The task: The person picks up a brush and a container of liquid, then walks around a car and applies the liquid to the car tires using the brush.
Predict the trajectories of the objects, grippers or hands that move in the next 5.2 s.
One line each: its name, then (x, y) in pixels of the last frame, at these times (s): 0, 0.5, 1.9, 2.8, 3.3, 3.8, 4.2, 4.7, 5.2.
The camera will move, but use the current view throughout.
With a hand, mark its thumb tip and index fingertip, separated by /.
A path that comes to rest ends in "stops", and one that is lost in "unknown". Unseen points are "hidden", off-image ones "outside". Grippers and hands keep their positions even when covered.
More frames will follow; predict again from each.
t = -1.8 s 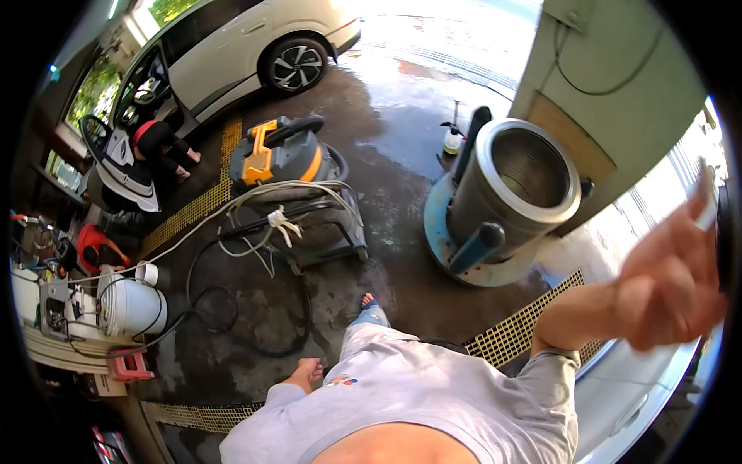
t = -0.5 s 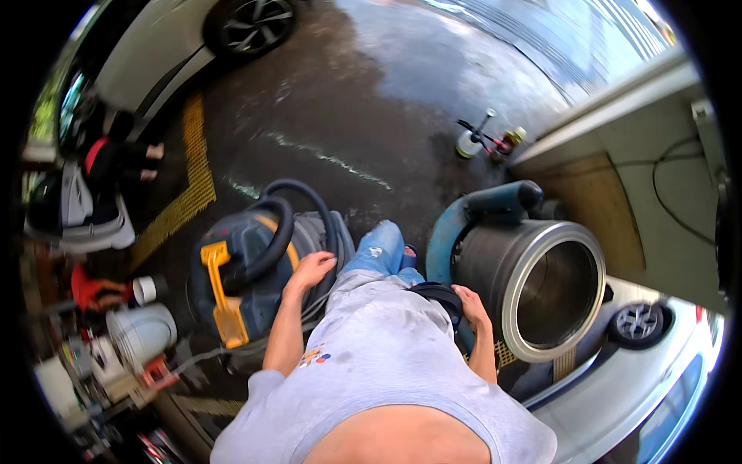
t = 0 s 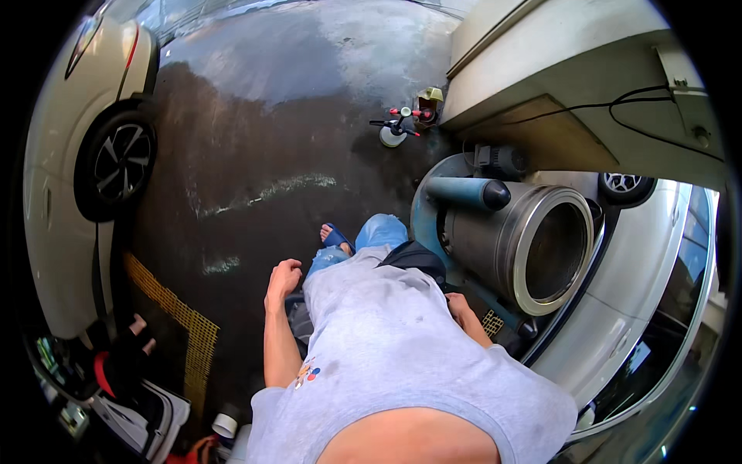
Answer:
yellow cut-open plastic jug: (429, 106) (429, 106) (323, 49) (152, 181) (136, 203) (134, 214) stops
red and black sponge brush: (414, 114) (414, 114) (346, 74) (214, 90) (162, 131) (155, 193) (168, 211) (162, 217) (143, 195)
left hand: (298, 270)/(298, 264) (259, 134)/(259, 135) (311, 75)/(309, 66) (176, 201)/(171, 202) (159, 214)/(158, 214) (162, 212)/(157, 213) (171, 248)/(178, 253) (170, 247)/(181, 251) (153, 245)/(161, 261)
right hand: (442, 295)/(439, 296) (411, 146)/(410, 148) (327, 85)/(329, 86) (210, 101)/(214, 97) (160, 138)/(166, 136) (156, 197)/(162, 196) (162, 219)/(167, 218) (156, 224)/(161, 221) (141, 201)/(146, 199)

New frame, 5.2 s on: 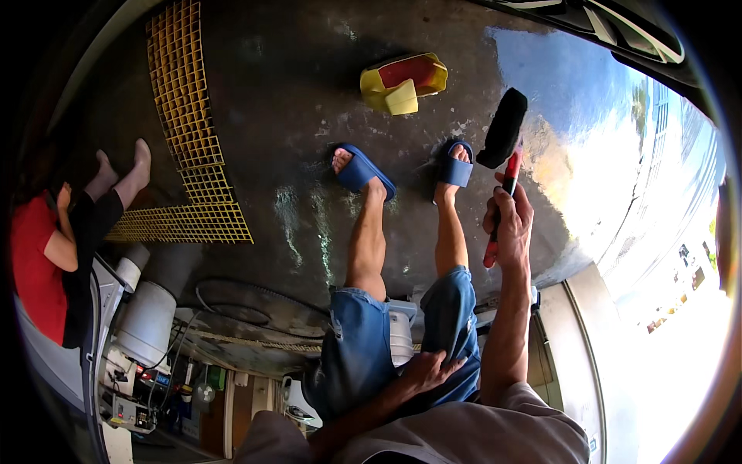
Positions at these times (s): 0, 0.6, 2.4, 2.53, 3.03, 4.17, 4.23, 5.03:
yellow cut-open plastic jug: (403, 82) (403, 82) (417, 79) (412, 78) (400, 74) (399, 81) (398, 81) (392, 93)
red and black sponge brush: (510, 172) (495, 171) (497, 89) (497, 90) (467, 86) outside outside outside
left hand: (461, 366)/(435, 369) (444, 339)/(427, 336) (385, 90)/(385, 79) (378, 88)/(378, 75) (362, 86)/(361, 62) (356, 87)/(375, 63) (355, 87)/(375, 63) (346, 99)/(372, 68)
right hand: (501, 190)/(495, 175) (496, 198)/(503, 190) (510, 95)/(510, 100) (512, 99)/(508, 99) (496, 97)/(487, 86) (419, 22)/outside (424, 19)/outside (437, 12)/outside

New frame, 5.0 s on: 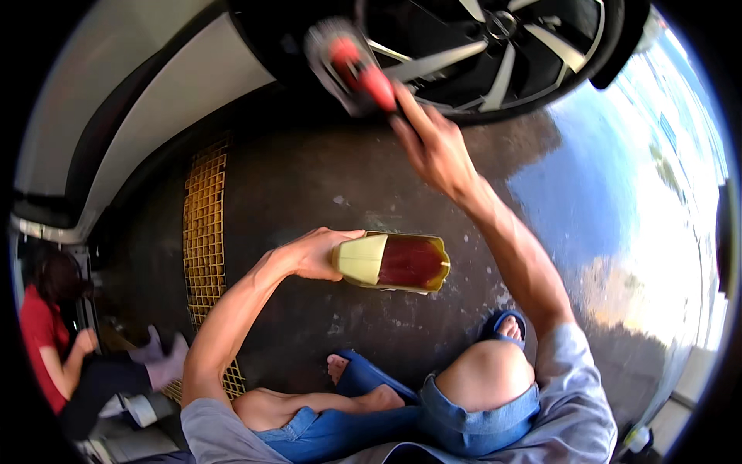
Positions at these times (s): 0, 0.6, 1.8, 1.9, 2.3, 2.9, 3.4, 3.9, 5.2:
yellow cut-open plastic jug: (392, 261) (385, 273) (391, 272) (394, 271) (389, 265) (391, 268) (388, 269) (385, 267) (414, 269)
red and black sponge brush: (369, 81) (494, 140) (569, 124) (607, 110) (620, 59) (605, 84) (590, 105) (429, 149) (628, 72)
left hand: (340, 277)/(368, 237) (341, 292)/(360, 249) (351, 285)/(365, 263) (352, 284)/(369, 260) (342, 278)/(368, 236) (350, 280)/(363, 262) (345, 281)/(356, 263) (347, 282)/(360, 260) (349, 281)/(379, 242)
right hand: (398, 129)/(403, 87) (516, 161)/(503, 138) (583, 136)/(576, 124) (615, 127)/(608, 115) (616, 83)/(624, 73) (596, 99)/(602, 95) (575, 118)/(585, 118) (448, 163)/(449, 155) (604, 60)/(601, 63)

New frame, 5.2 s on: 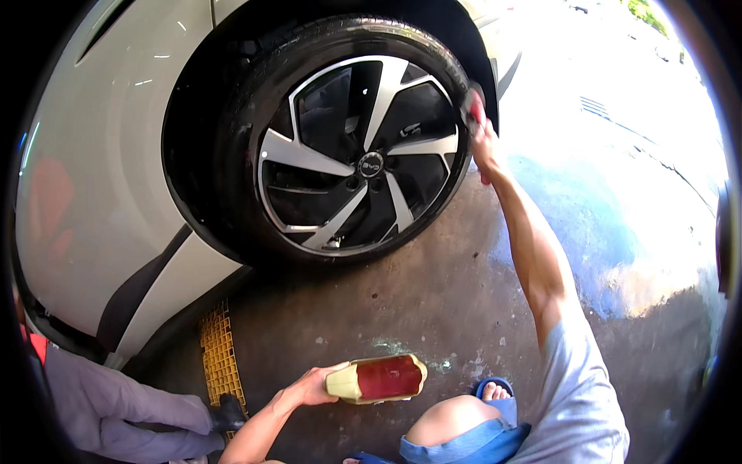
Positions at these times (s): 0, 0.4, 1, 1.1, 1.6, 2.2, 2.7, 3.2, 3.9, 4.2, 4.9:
red and black sponge brush: (477, 116) (429, 67) (269, 236) (287, 264) (250, 153) (331, 49) (485, 132) (361, 58) (418, 237) (431, 220) (327, 294)
left hand: (327, 403)/(340, 369) (329, 403)/(342, 369) (337, 403)/(349, 371) (338, 401)/(351, 369) (343, 395)/(353, 371) (333, 400)/(346, 367) (338, 399)/(351, 372) (337, 402)/(348, 374) (338, 400)/(346, 378) (339, 402)/(345, 382) (343, 403)/(342, 387)
right hand: (451, 126)/(454, 128) (437, 73)/(427, 89) (285, 265)/(288, 233) (308, 280)/(305, 250) (267, 202)/(270, 164) (350, 84)/(347, 51) (483, 148)/(489, 137) (421, 68)/(382, 57) (404, 253)/(418, 241) (432, 239)/(433, 230) (325, 296)/(328, 308)

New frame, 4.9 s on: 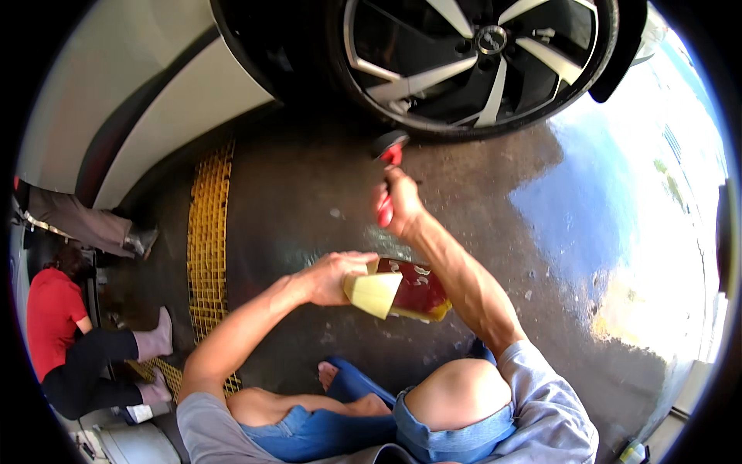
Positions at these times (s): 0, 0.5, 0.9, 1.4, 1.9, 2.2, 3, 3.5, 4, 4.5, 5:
yellow cut-open plastic jug: (398, 290) (403, 289) (402, 292) (399, 294) (541, 389) hidden hidden hidden hidden hidden hidden
red and black sponge brush: (391, 165) outside (596, 99) (385, 147) hidden hidden hidden hidden hidden hidden hidden
left hand: (359, 301)/(365, 282) (354, 298)/(373, 274) (361, 302)/(366, 284) (365, 312)/(367, 295) outside/(443, 432) unknown
right hand: (387, 165)/(386, 181) outside (588, 106)/(585, 111) (401, 158)/(378, 157) unknown

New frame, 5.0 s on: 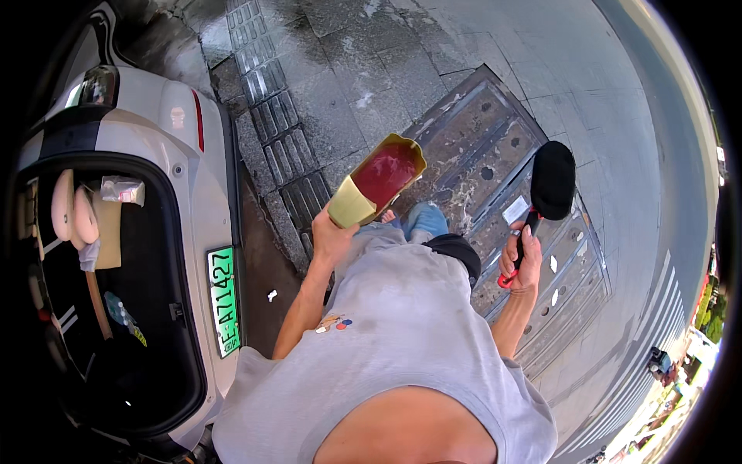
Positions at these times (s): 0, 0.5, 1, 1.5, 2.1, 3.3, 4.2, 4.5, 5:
yellow cut-open plastic jug: (377, 181) (305, 47) (230, 24) (193, 44) (203, 56) (237, 87) (243, 91) stops
red and black sponge brush: (539, 209) outside outside outside (154, 38) (189, 112) (140, 116) (126, 106) (150, 121)
left hand: (357, 223)/(348, 197) (298, 75)/(292, 69) (233, 37)/(224, 40) (203, 42)/(194, 52) (214, 45)/(209, 59) (248, 78)/(247, 86) (254, 80)/(250, 91) stops
right hand: (531, 227)/(514, 226) outside/(401, 12) outside outside (156, 31)/(161, 34) (192, 104)/(185, 107) (142, 115)/(143, 117) (133, 102)/(130, 107) (153, 118)/(156, 120)

